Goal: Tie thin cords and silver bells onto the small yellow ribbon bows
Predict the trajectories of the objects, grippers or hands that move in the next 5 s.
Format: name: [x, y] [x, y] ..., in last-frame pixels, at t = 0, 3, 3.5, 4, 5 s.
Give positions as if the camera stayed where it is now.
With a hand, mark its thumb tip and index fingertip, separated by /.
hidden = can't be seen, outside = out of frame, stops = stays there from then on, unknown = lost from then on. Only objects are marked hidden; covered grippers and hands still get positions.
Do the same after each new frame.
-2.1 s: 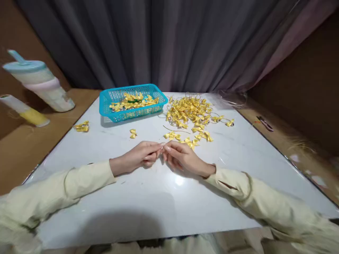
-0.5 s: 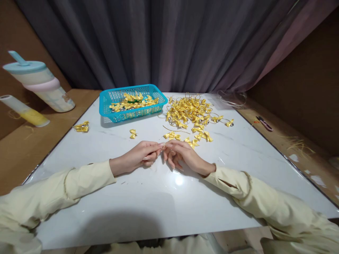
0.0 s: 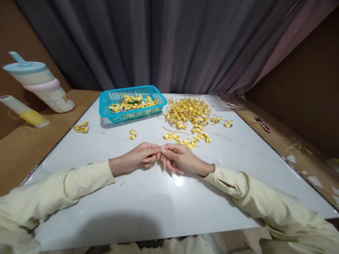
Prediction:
thin yellow thread: [160, 148] [88, 85] [94, 72] [88, 75] [150, 138]
left hand: [165, 149]/[153, 159] [76, 84]/[82, 84] [46, 46]/[44, 62] [4, 24]/[0, 42] unknown

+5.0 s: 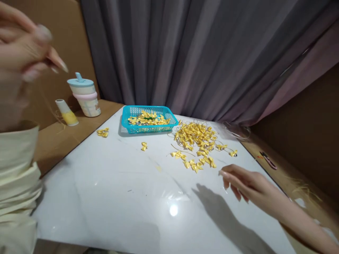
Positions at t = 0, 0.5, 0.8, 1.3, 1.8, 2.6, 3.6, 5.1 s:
thin yellow thread: [165, 152] [180, 175] [178, 180] [183, 176] [181, 176] [184, 175] [183, 181] hidden
right hand: [220, 176]/[224, 184] [182, 190]/[185, 183] [178, 182]/[181, 184] [185, 178]/[187, 188] [184, 176]/[186, 185] [189, 170]/[189, 181] [184, 178]/[186, 186] [74, 151]/[74, 155]

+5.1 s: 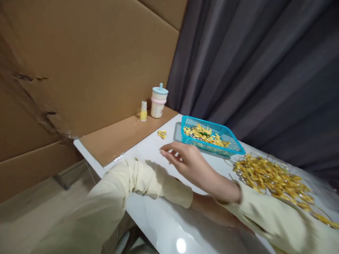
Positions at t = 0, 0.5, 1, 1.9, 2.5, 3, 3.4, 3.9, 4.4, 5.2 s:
thin yellow thread: hidden hidden hidden [253, 236] [257, 240] [260, 232] [265, 239] [256, 228] [258, 234] [263, 236]
small needle with white strip: hidden [124, 135] [128, 101] [265, 247] [267, 246] [261, 236] [263, 251] [260, 249] [258, 239] [263, 241]
right hand: [163, 152]/[159, 154] [124, 134]/[126, 131] [129, 98]/[132, 101] outside [274, 251]/[266, 248] [272, 242]/[264, 243] [268, 245]/[262, 241] [263, 244]/[256, 234] [265, 243]/[258, 245] [270, 243]/[261, 249]

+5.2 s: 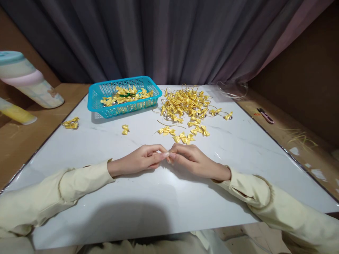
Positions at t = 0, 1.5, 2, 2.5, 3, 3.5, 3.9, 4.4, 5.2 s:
thin yellow thread: [168, 154] [167, 165] [169, 162] [168, 161] [169, 164] [169, 166] stops
small needle with white strip: [169, 157] hidden [170, 152] [173, 157] [172, 164] [171, 163] [172, 165] [171, 165] [171, 168]
left hand: [168, 154]/[167, 162] [166, 167]/[166, 172] [166, 163]/[165, 166] [166, 162]/[165, 167] [166, 164]/[165, 167] [166, 167]/[164, 171] [167, 170]/[163, 173] [167, 172]/[167, 174] [167, 169]/[165, 173]
right hand: [171, 155]/[170, 163] [167, 165]/[170, 172] [175, 151]/[169, 151] [175, 156]/[167, 145] [174, 166]/[174, 166] [174, 164]/[170, 165] [174, 166]/[169, 166] [175, 166]/[172, 166] [174, 170]/[173, 169]

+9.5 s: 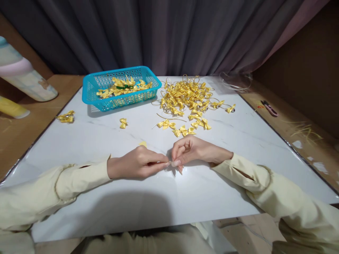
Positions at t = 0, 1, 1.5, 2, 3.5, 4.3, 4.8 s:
thin yellow thread: [170, 163] [170, 163] [170, 163] [170, 163] [158, 150] stops
left hand: [165, 165]/[165, 169] [165, 166]/[166, 170] [165, 166]/[166, 170] [166, 165]/[166, 169] [162, 154]/[157, 162] [163, 157]/[170, 158] [165, 156]/[159, 164]
right hand: [174, 166]/[175, 164] [174, 166]/[175, 164] [175, 165]/[175, 164] [174, 165]/[175, 163] [159, 151]/[168, 156] [160, 150]/[171, 157] [162, 152]/[167, 156]

